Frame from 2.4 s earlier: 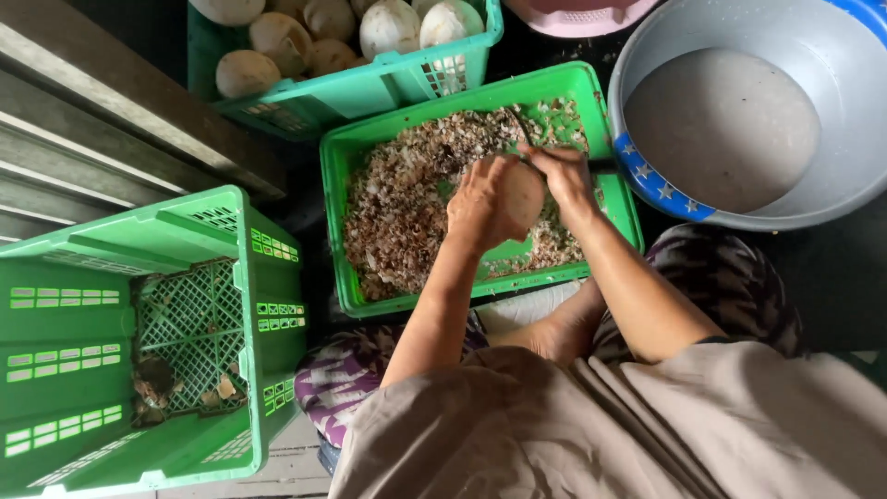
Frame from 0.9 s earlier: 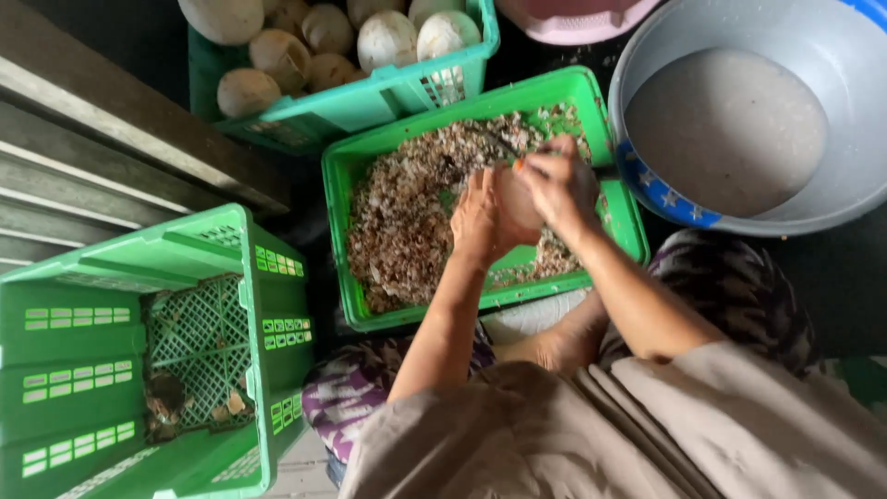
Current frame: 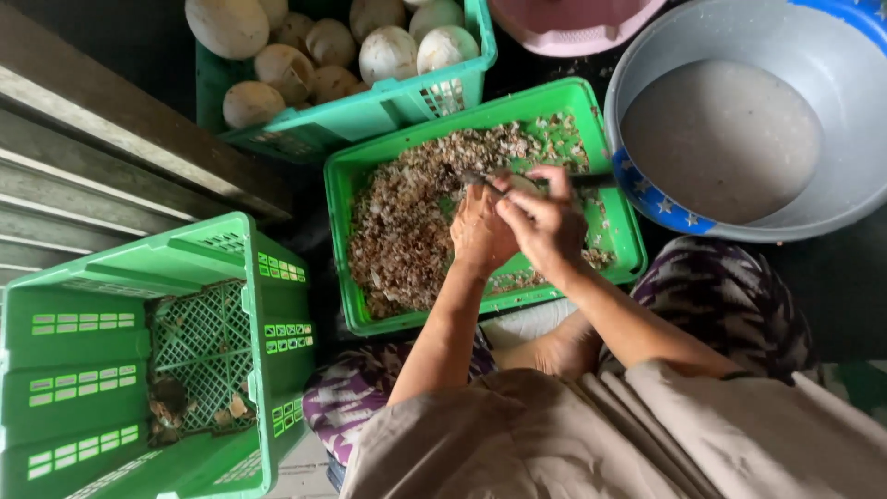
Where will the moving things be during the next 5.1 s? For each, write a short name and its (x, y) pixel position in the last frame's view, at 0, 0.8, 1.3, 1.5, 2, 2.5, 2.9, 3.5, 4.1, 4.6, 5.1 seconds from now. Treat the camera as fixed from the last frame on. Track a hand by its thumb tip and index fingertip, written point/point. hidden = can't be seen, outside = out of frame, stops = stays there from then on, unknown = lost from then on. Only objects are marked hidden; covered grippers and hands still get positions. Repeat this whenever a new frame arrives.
curved metal peeling knife: (496, 187) (528, 159) (514, 178) (537, 163) (489, 182) (535, 175) (528, 151) (552, 140) (544, 129) (541, 150) (527, 163)
peeled white coconut: (507, 208) (505, 218) (505, 207) (508, 207) (497, 201) (445, 209) (494, 204) (332, 29) stops
peeled white coconut: (388, 55) (388, 55) (388, 55) (388, 55) (388, 55) (388, 55) (388, 55) (388, 55) (379, 42) (444, 111) (495, 220)
left hand: (533, 225)/(503, 177) (535, 247)/(496, 174) (537, 238)/(496, 159) (540, 239)/(498, 169) (528, 230)/(486, 175) (428, 204)/(412, 191) (467, 177)/(468, 168) (353, 28)/(330, 35) (380, 35)/(366, 24) (389, 96)/(423, 90) (526, 255)/(479, 178)
right hand: (500, 203)/(507, 202) (524, 169)/(515, 170) (513, 195)/(515, 204) (535, 174)/(529, 169) (496, 196)/(498, 191) (532, 167)/(533, 169) (518, 146)/(510, 158) (558, 143)/(542, 152) (546, 127)/(529, 140) (539, 146)/(528, 146) (527, 175)/(515, 171)

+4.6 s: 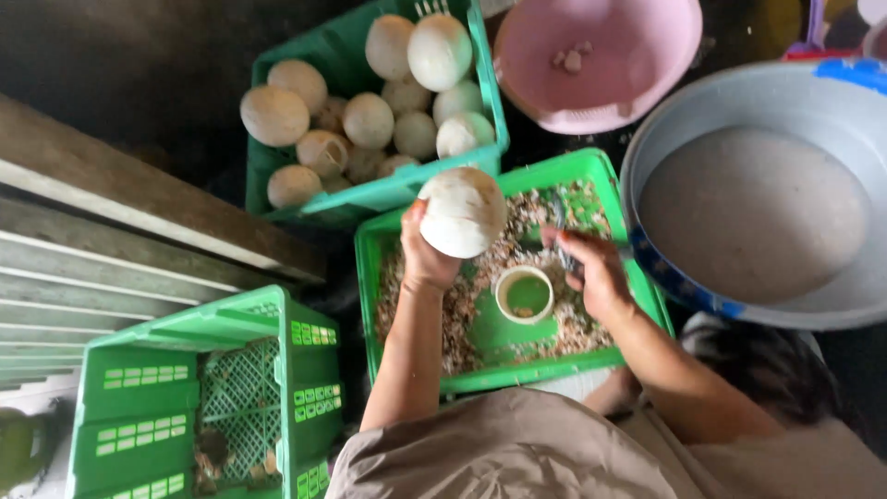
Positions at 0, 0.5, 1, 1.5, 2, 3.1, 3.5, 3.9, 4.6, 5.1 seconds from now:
curved metal peeling knife: (561, 233) (548, 244) (533, 264) (535, 250) (539, 232) (525, 251) (529, 260) (544, 231) (492, 265) (546, 246)
peeled white coconut: (460, 212) (517, 307) (517, 296) (518, 299) (519, 293) (515, 284) (514, 285) (520, 290) stops
left hand: (412, 193)/(444, 181) (552, 336)/(501, 258) (549, 322)/(512, 257) (542, 325)/(515, 255) (548, 318)/(509, 250) (549, 313)/(506, 251) (540, 299)/(509, 249) (551, 311)/(513, 251) (538, 298)/(504, 254) (555, 320)/(506, 239)
right hand: (558, 231)/(548, 228) (549, 257)/(538, 250) (522, 279)/(523, 285) (541, 248)/(530, 248) (533, 247)/(529, 241) (524, 264)/(518, 252) (516, 272)/(516, 270) (541, 242)/(547, 239) (502, 275)/(502, 262) (539, 255)/(541, 253)

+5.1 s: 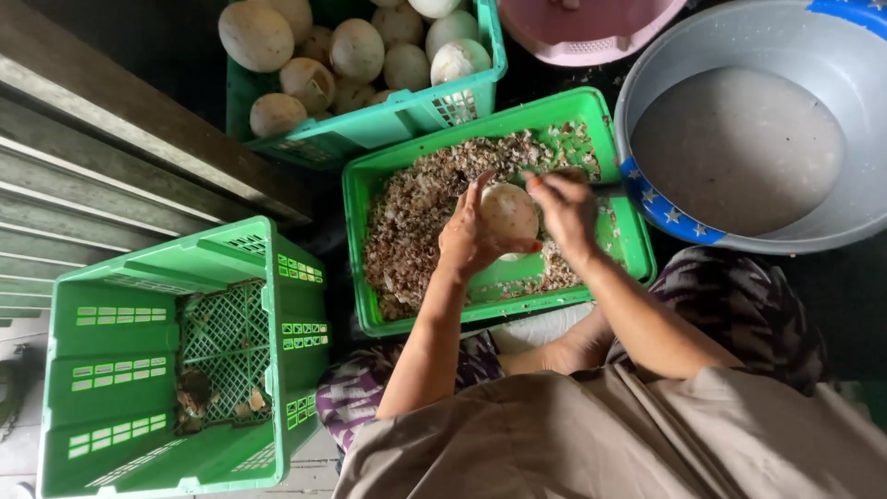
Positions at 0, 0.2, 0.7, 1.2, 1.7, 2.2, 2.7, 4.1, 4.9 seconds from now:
curved metal peeling knife: (534, 175) (524, 167) (500, 191) (529, 191) (508, 170) (483, 219) (529, 185) (545, 167) (545, 165)
left hand: (539, 246)/(494, 166) (527, 242)/(503, 182) (527, 236)/(488, 183) (532, 222)/(488, 171) (530, 247)/(490, 188) (522, 233)/(495, 183) (542, 255)/(501, 189) (513, 253)/(513, 190) (544, 240)/(497, 181)
right hand: (527, 183)/(529, 182) (525, 181)/(522, 188) (505, 206)/(505, 201) (515, 203)/(514, 206) (518, 186)/(522, 187) (498, 224)/(505, 225) (519, 199)/(524, 202) (542, 177)/(539, 173) (541, 177)/(535, 173)

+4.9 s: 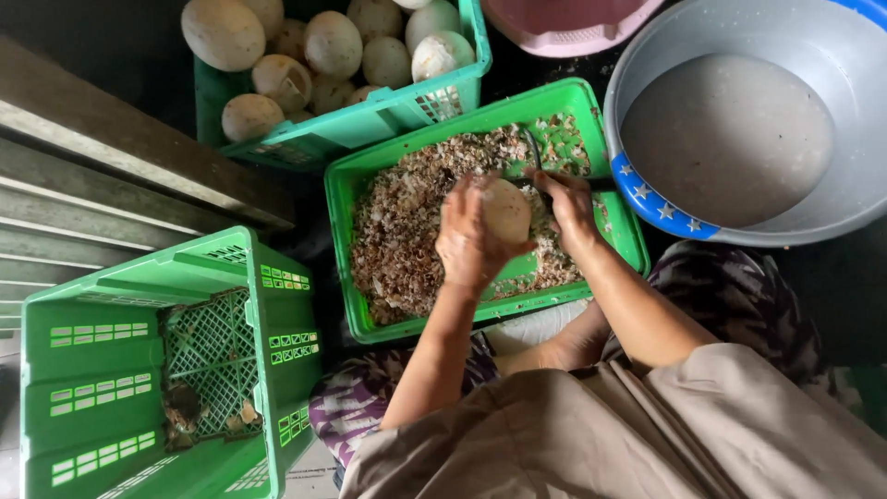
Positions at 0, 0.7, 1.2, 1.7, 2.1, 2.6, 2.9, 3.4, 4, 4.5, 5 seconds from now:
curved metal peeling knife: (536, 159) (518, 178) (518, 180) (521, 161) (526, 156) (519, 170) (486, 210) (514, 183) (532, 160) (521, 147) (537, 156)
peeled white coconut: (498, 215) (500, 212) (498, 208) (507, 214) (507, 213) (506, 229) (505, 226) (505, 225) (462, 192) (328, 80) (318, 91)
left hand: (537, 238)/(487, 179) (534, 243)/(488, 184) (530, 239)/(487, 173) (529, 247)/(486, 170) (538, 244)/(497, 180) (534, 257)/(483, 194) (531, 257)/(492, 191) (525, 257)/(495, 185) (508, 210)/(432, 161) (361, 81)/(312, 48) (402, 16)/(387, 4)
right hand: (532, 172)/(526, 168) (502, 193)/(508, 195) (505, 189)/(500, 198) (515, 177)/(510, 175) (522, 174)/(517, 164) (517, 189)/(514, 184) (501, 221)/(497, 211) (504, 200)/(505, 200) (527, 167)/(530, 174) (523, 155)/(518, 158) (542, 173)/(533, 176)

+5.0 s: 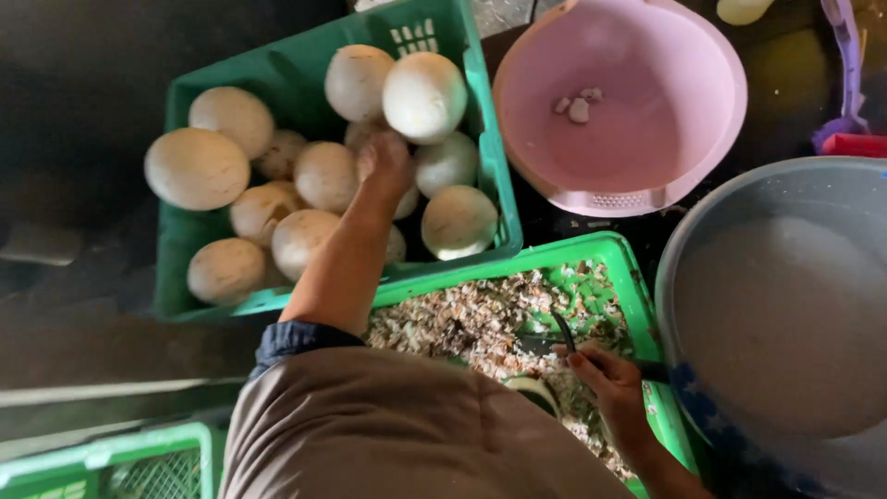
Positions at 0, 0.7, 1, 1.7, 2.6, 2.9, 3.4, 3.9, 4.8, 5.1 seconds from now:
curved metal peeling knife: (567, 337) (580, 346) (577, 340) (546, 342) (545, 418) (474, 475) (495, 454) (543, 452) (538, 445) (550, 428)
peeled white coconut: (360, 83) (303, 95) (302, 103) (321, 205) outside (510, 490) (525, 498) outside outside outside
left hand: (413, 150)/(398, 137) (394, 130)/(376, 105) (389, 122)/(368, 77) (363, 226)/(250, 185) outside/(490, 439) (548, 492)/(487, 422) outside/(502, 430) outside/(511, 448) outside/(495, 433) outside/(495, 434)
right hand: (574, 361)/(563, 359) (585, 366)/(569, 357) (582, 361)/(564, 353) (555, 364)/(551, 365) (542, 435)/(539, 421) (504, 495)/(507, 490) (512, 478)/(516, 465) (536, 470)/(532, 465) (528, 456)/(531, 462) (546, 454)/(533, 439)

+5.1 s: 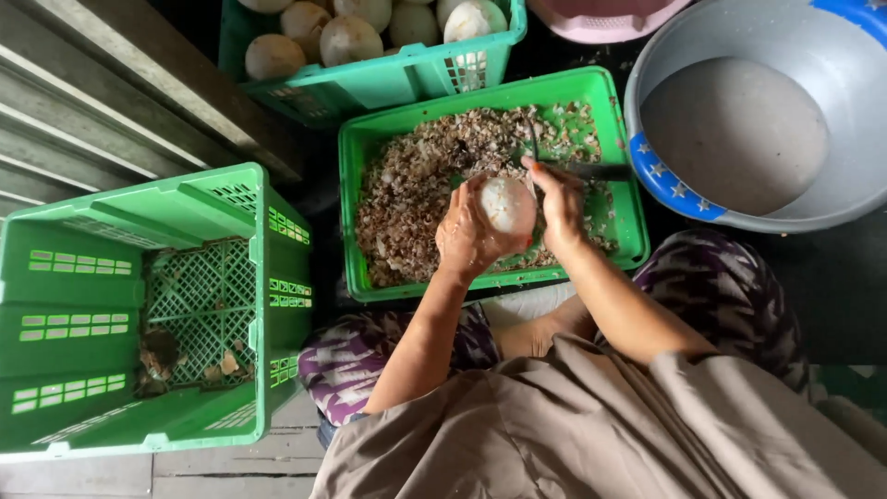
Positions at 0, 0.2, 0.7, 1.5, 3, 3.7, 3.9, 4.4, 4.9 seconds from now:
curved metal peeling knife: (534, 150) (513, 174) (496, 202) (535, 177) (521, 156) (544, 138) (534, 149) (558, 186) (526, 155)
left hand: (535, 239)/(485, 170) (542, 229)/(479, 172) (529, 233)/(510, 179) (544, 235)/(495, 151) (537, 240)/(498, 177) (545, 225)/(481, 173) (527, 230)/(457, 179) (546, 225)/(506, 156) (552, 240)/(502, 157)
right hand: (527, 169)/(517, 168) (501, 187)/(503, 190) (503, 220)/(509, 224) (521, 190)/(520, 200) (521, 177)/(524, 185) (540, 155)/(544, 178) (536, 161)/(531, 159) (533, 186)/(535, 191) (524, 170)/(530, 169)

